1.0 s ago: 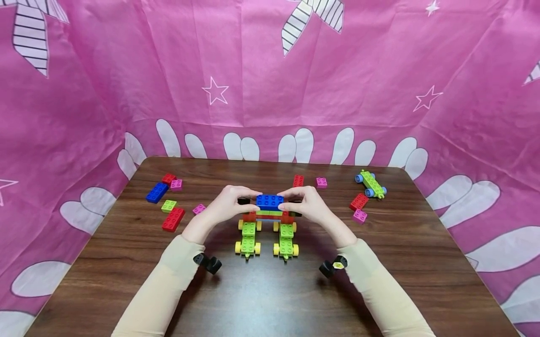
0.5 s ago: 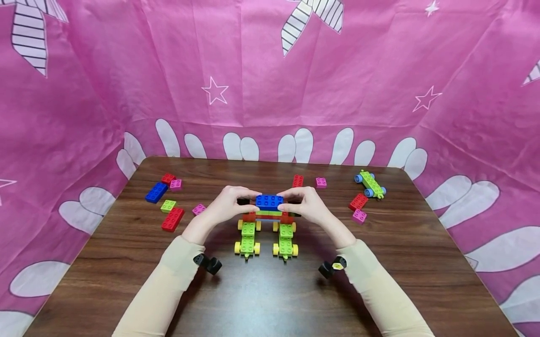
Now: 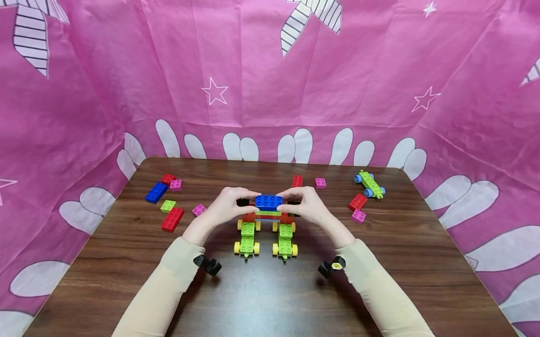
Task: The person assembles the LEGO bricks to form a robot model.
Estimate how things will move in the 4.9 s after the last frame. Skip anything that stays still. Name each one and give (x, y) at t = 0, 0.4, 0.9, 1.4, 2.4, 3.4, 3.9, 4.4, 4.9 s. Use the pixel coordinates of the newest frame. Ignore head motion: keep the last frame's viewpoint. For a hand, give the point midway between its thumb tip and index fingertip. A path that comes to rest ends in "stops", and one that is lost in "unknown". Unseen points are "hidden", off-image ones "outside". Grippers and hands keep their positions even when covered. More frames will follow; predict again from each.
left hand: (264, 204) (263, 204) (264, 204) (264, 204) (239, 188) (164, 185) (157, 190) stops

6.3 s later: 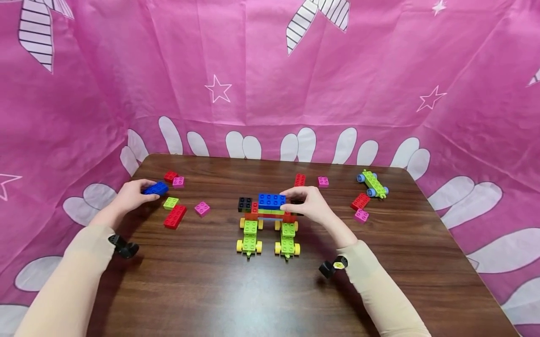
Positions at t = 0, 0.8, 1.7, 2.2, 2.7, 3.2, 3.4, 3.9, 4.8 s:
blue 2x4 brick: (156, 189) (190, 172) (253, 181) (270, 187) (273, 191) (274, 193) stops
left hand: (158, 190) (194, 174) (257, 183) (276, 188) (278, 191) (273, 193) stops
right hand: (286, 202) (286, 202) (286, 191) (287, 187) (288, 192) stops

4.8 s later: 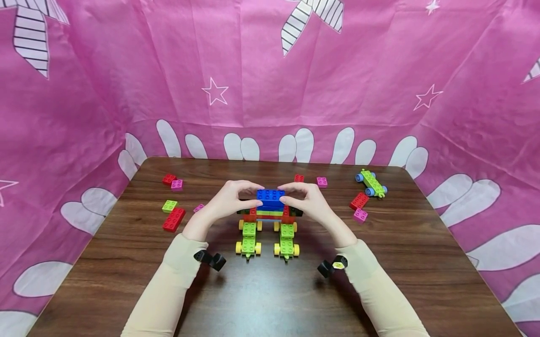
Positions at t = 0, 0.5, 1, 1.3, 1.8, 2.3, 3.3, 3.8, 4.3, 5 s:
left hand: (268, 197) (267, 198) (267, 199) (268, 199) (267, 200) (268, 200) (267, 199) (266, 199) (256, 198) (209, 201)

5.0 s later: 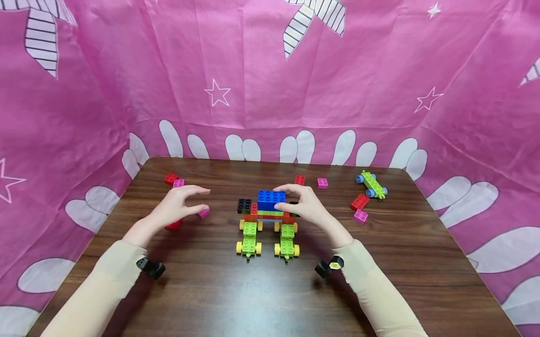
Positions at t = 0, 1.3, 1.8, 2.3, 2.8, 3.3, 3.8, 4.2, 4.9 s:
red 2x4 brick: (174, 226) (174, 226) (178, 221) (179, 220) (179, 220) (178, 221) (178, 222) (178, 221) (187, 206)
left hand: (211, 201) (182, 217) (183, 216) (183, 217) (182, 217) (180, 220) (180, 222) (179, 223) (189, 206)

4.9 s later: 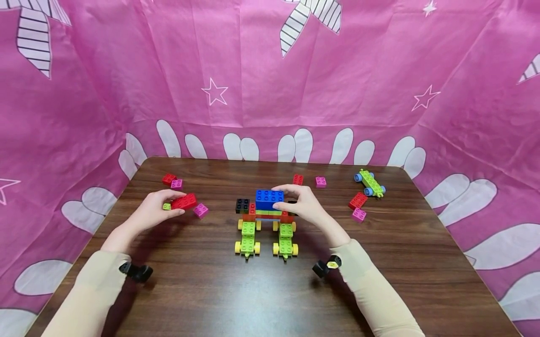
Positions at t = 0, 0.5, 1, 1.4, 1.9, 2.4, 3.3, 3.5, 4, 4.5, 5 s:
red 2x4 brick: (183, 202) (205, 189) (232, 181) (249, 186) (256, 190) stops
left hand: (186, 205) (209, 191) (237, 183) (256, 187) (263, 192) (266, 194) stops

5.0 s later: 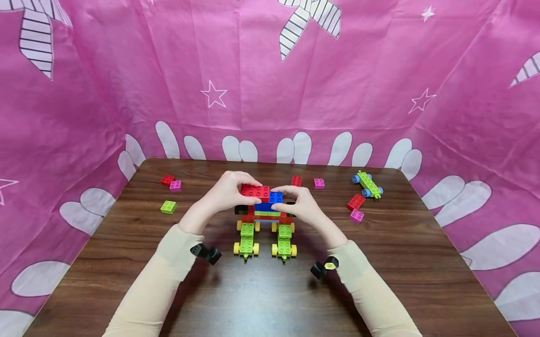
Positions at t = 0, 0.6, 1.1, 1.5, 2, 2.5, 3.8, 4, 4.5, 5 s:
red 2x4 brick: (356, 201) (356, 201) (356, 201) (356, 201) (356, 201) (356, 201) (355, 202) (355, 202) (347, 199) (345, 198)
right hand: (276, 199) (276, 199) (277, 200) (284, 195) (329, 183) (360, 191) (362, 201) (362, 200) (354, 197) (349, 199)

